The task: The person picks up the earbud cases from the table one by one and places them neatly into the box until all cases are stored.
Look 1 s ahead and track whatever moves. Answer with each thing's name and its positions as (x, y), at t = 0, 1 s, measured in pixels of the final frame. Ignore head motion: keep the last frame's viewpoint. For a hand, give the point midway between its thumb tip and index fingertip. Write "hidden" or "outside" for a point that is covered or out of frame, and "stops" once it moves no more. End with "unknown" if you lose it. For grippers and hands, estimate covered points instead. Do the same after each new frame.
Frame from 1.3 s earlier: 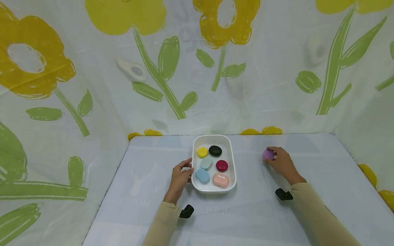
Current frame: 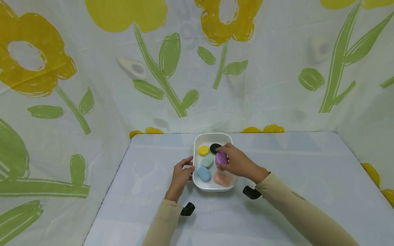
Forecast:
purple earbud case: (221, 159) (213, 167)
right hand: (216, 159) (209, 170)

